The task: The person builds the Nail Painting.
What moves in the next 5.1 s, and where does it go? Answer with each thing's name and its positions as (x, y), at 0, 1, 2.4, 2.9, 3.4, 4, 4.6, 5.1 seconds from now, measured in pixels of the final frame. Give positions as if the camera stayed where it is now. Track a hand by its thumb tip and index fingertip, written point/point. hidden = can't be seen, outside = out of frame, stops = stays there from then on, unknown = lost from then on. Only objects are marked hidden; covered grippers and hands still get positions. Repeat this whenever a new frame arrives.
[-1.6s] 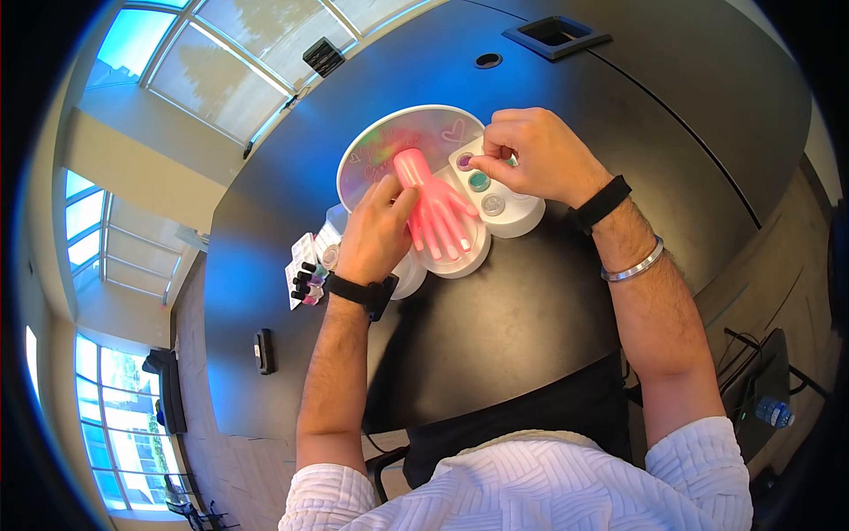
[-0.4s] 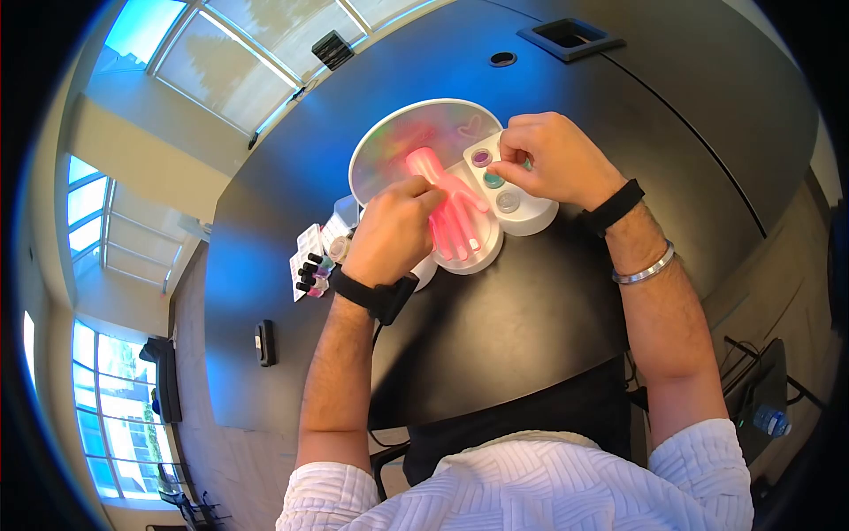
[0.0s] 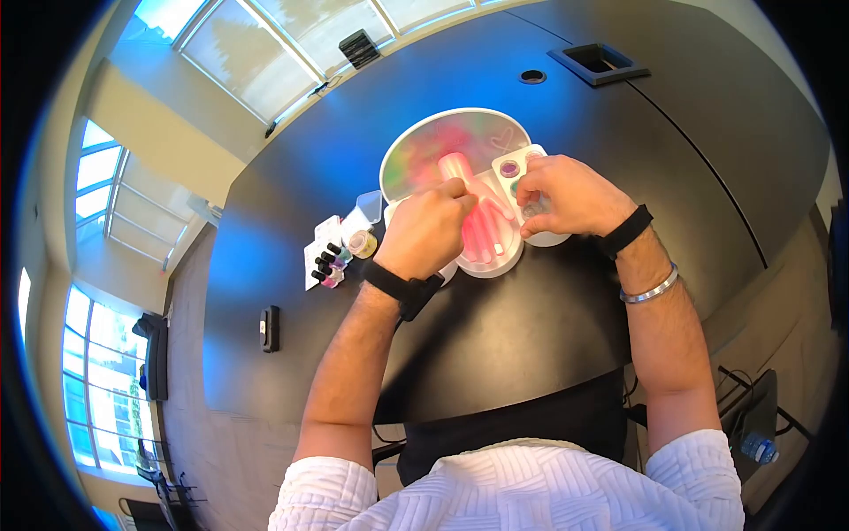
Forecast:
round clear jar with gold contents: (362, 243) (362, 243) (367, 245) (395, 214) (441, 206) stops
left hand: (452, 217)/(469, 200) (317, 201)/(316, 185) (361, 251)/(364, 228) (395, 222)/(393, 191) (434, 216)/(432, 201) (376, 201)/(375, 191) (357, 229)/(348, 216) (368, 291)/(362, 272)
right hand: (526, 231)/(531, 202) (543, 205)/(543, 181) (523, 173)/(534, 169) (520, 173)/(530, 169) (520, 174)/(531, 170) (518, 176)/(530, 171) stops

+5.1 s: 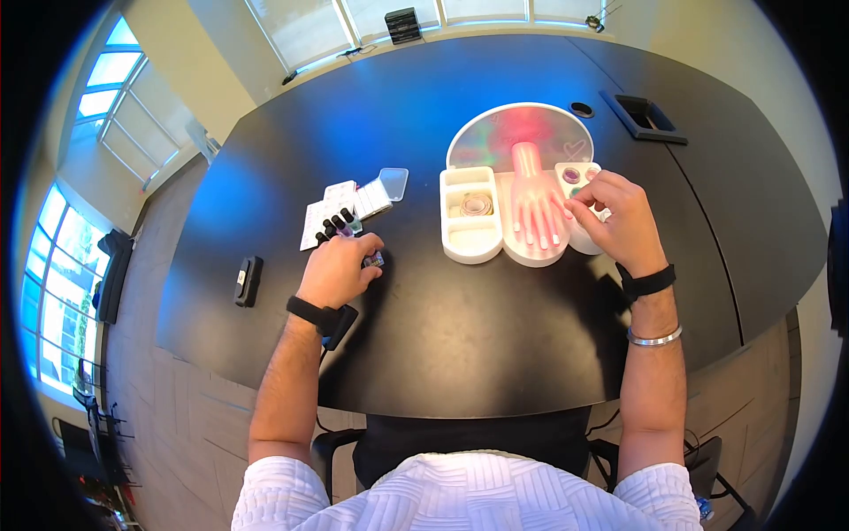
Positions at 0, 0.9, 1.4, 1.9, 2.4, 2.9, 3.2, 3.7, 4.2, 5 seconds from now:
small packet of nail gems: (374, 259) (457, 203) hidden hidden hidden hidden hidden hidden hidden hidden
clear plastic lid: (393, 183) (393, 183) (393, 183) (393, 183) (396, 180) (435, 151) (490, 152) (506, 196) (468, 190) (471, 200)
left hand: (375, 267)/(374, 246) (449, 199)/(456, 195) (416, 204)/(422, 198) (370, 199)/(368, 190) (407, 195)/(393, 182) (421, 165)/(420, 165) (456, 156)/(473, 150) (491, 198)/(496, 173) (467, 213)/(464, 172) (466, 220)/(467, 197)
right hand: (570, 200)/(584, 201) (569, 201)/(584, 204) (569, 201)/(583, 205) (569, 202)/(583, 206) (570, 201)/(583, 204) (565, 203)/(579, 205) (548, 211)/(557, 180) (534, 223)/(531, 182) (532, 222)/(533, 204) (533, 217)/(538, 210)

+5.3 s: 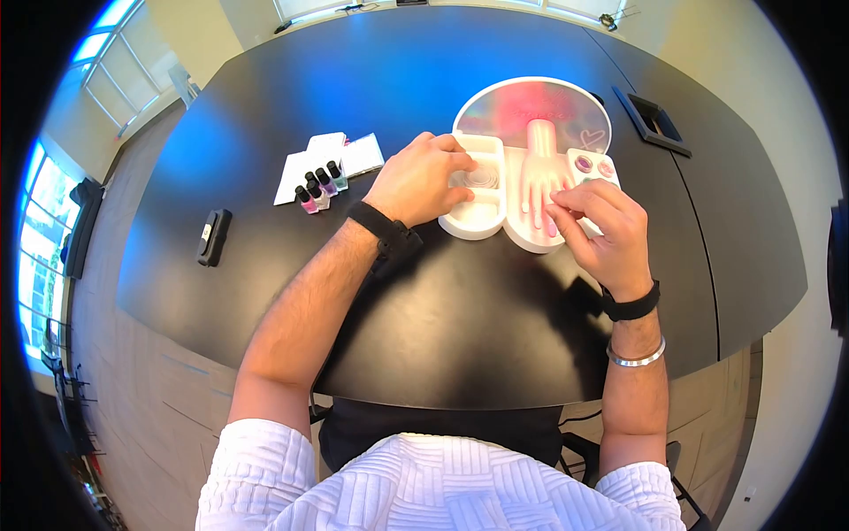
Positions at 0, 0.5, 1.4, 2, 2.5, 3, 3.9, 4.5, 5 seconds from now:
white compartment box of nail tips: (326, 145) (326, 145) (326, 145) (325, 146) (303, 133) (435, 87) (479, 123) stops
clear case of nail tips: (361, 155) (361, 155) (361, 155) (361, 155) (361, 155) (361, 155) (361, 155) (387, 152) (406, 151)
left hand: (465, 191)/(468, 167) (463, 189)/(468, 156) (294, 119)/(281, 103) (336, 156)/(313, 131) (303, 118)/(292, 99) (415, 88)/(402, 66) (438, 131)/(462, 91) (396, 154)/(383, 135) (404, 157)/(391, 139)

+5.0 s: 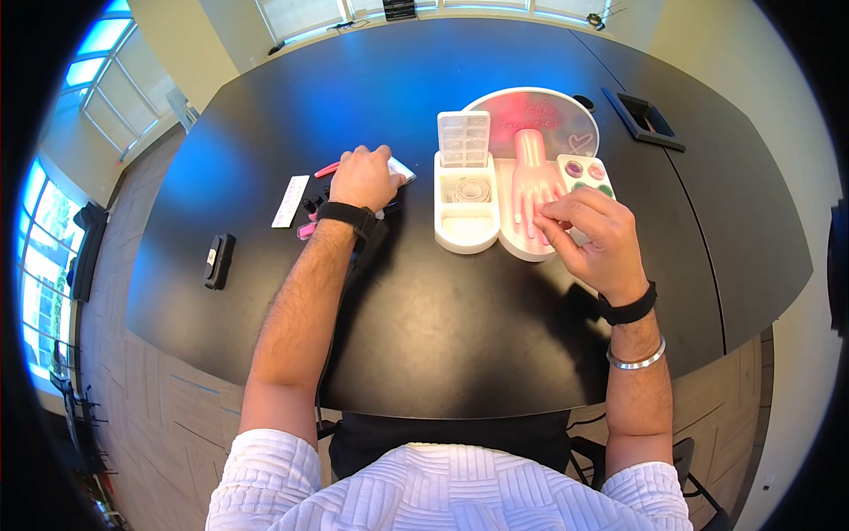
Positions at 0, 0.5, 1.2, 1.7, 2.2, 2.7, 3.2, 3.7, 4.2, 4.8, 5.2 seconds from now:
clear case of nail tips: (398, 170) (400, 168) (464, 149) stops
nail sticker sheet: (291, 200) (291, 200) (291, 200) (291, 200) (291, 200) (298, 186) (301, 184) (308, 185) (312, 182) (292, 179) (293, 173)
left hand: (397, 175)/(383, 159) (385, 157)/(381, 136) (428, 144)/(437, 138) (426, 152)/(445, 138) (288, 147)/(287, 130) (304, 193)/(298, 165) (305, 190)/(301, 165) (309, 183)/(304, 166) (311, 186)/(313, 160) (288, 184)/(274, 165) (283, 202)/(276, 179)

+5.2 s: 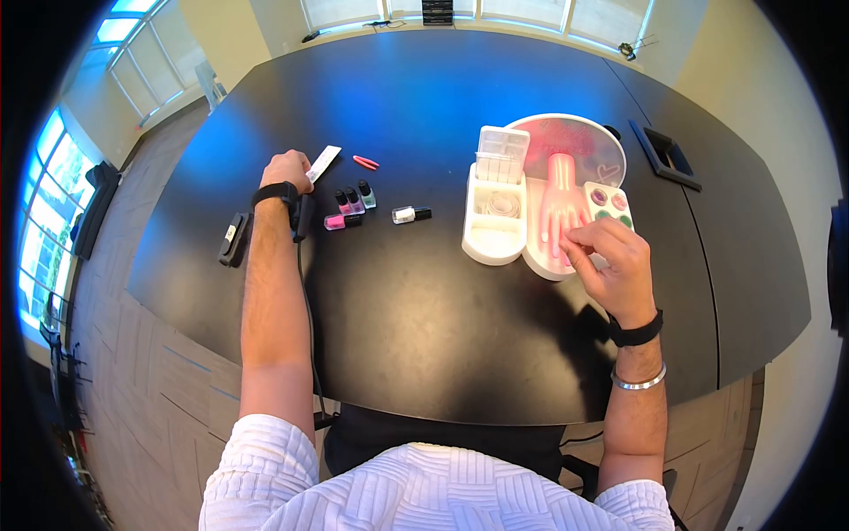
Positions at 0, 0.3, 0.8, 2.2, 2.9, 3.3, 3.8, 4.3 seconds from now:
nail sticker sheet: (322, 163) (323, 156) (364, 50) (501, 132) (502, 147) stops
pink tweezers: (366, 162) (366, 162) (366, 162) (366, 162) (366, 162) (366, 162) (366, 162) (351, 130)
left hand: (310, 190)/(305, 167) (301, 166)/(303, 164) (342, 78)/(337, 78) (487, 119)/(498, 104) (438, 115)/(442, 101) (333, 116)/(337, 102) (349, 161)/(367, 144) (337, 133)/(346, 124)

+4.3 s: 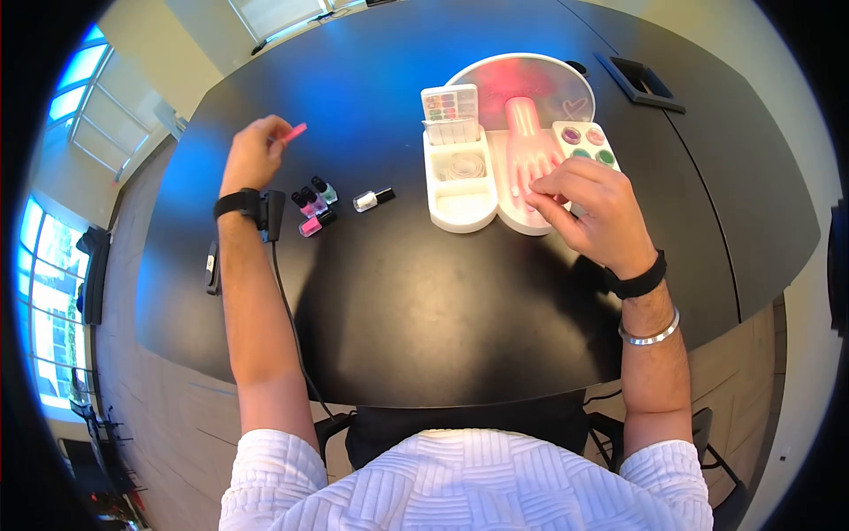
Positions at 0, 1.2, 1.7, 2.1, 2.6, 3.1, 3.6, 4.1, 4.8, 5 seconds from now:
pink tweezers: (293, 133) (422, 137) stops
light pink nail polish bottle: (304, 204) (304, 204) (304, 204) (304, 204) (304, 204) (300, 200) (463, 194) (461, 195) (470, 195) (470, 195)
hot pink nail polish bottle: (314, 224) (314, 224) (314, 224) (314, 224) (314, 224) (314, 224) (314, 224) (314, 224) (367, 218) (388, 215)
left hand: (281, 139)/(288, 127) (406, 133)/(409, 127) (402, 138)/(404, 124) (377, 168)/(377, 147) (305, 204)/(298, 177) (296, 193)/(289, 176) (456, 187)/(448, 172) (446, 189)/(439, 170) (329, 221)/(332, 199) (324, 223)/(331, 202)

